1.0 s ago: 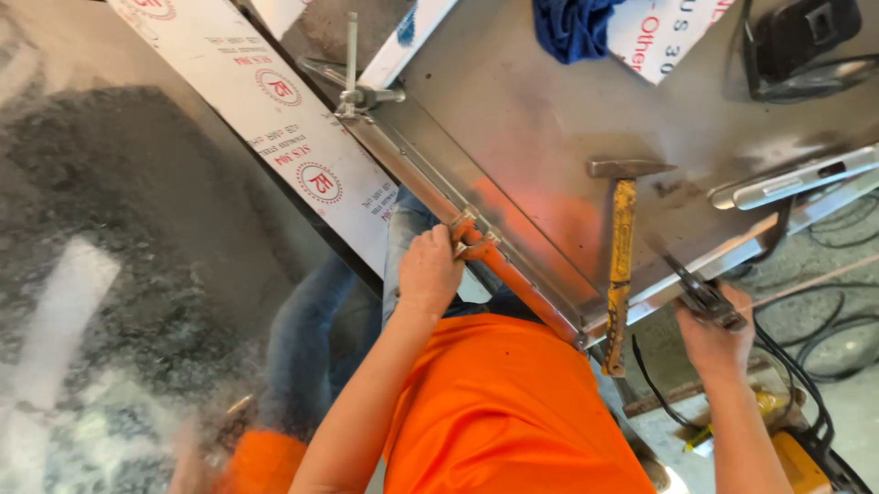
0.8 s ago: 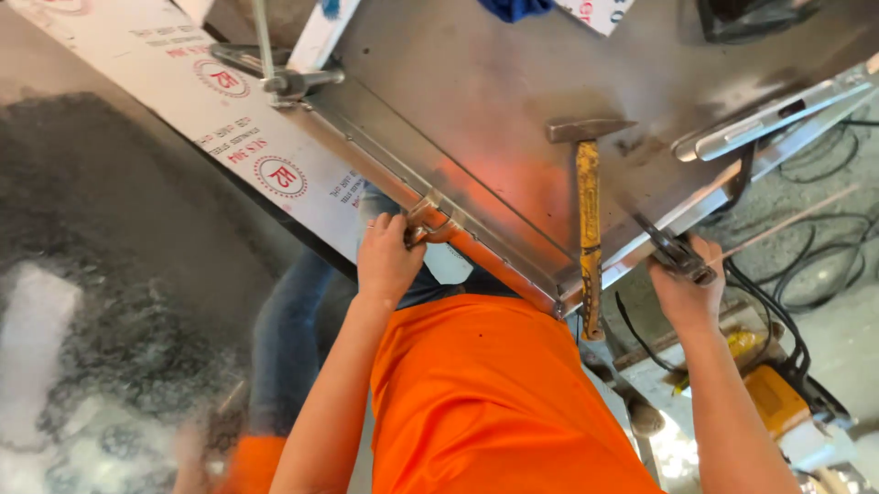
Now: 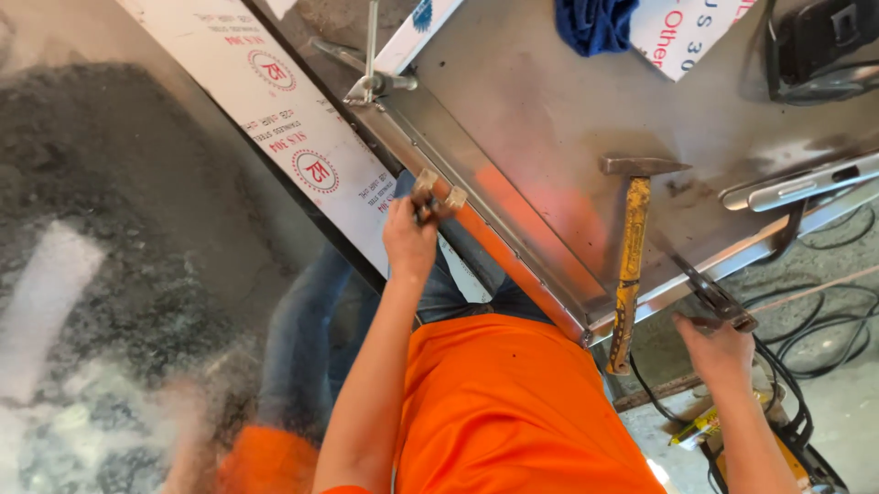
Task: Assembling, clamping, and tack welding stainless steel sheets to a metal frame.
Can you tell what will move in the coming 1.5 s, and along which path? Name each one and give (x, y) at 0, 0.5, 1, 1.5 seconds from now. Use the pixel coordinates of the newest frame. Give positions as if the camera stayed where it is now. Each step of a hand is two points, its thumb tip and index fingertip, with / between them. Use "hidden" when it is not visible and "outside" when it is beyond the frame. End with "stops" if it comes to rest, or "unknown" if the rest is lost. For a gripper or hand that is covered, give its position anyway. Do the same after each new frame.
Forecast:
wide-jaw metal locking pliers: (435, 200) (419, 198) (462, 229) (412, 210)
left hand: (430, 217)/(424, 206) (403, 222)/(395, 185) (456, 247)/(447, 224) (406, 65)/(373, 70)
right hand: (676, 320)/(693, 318) (643, 335)/(666, 351) (495, 152)/(509, 134) (377, 74)/(401, 49)

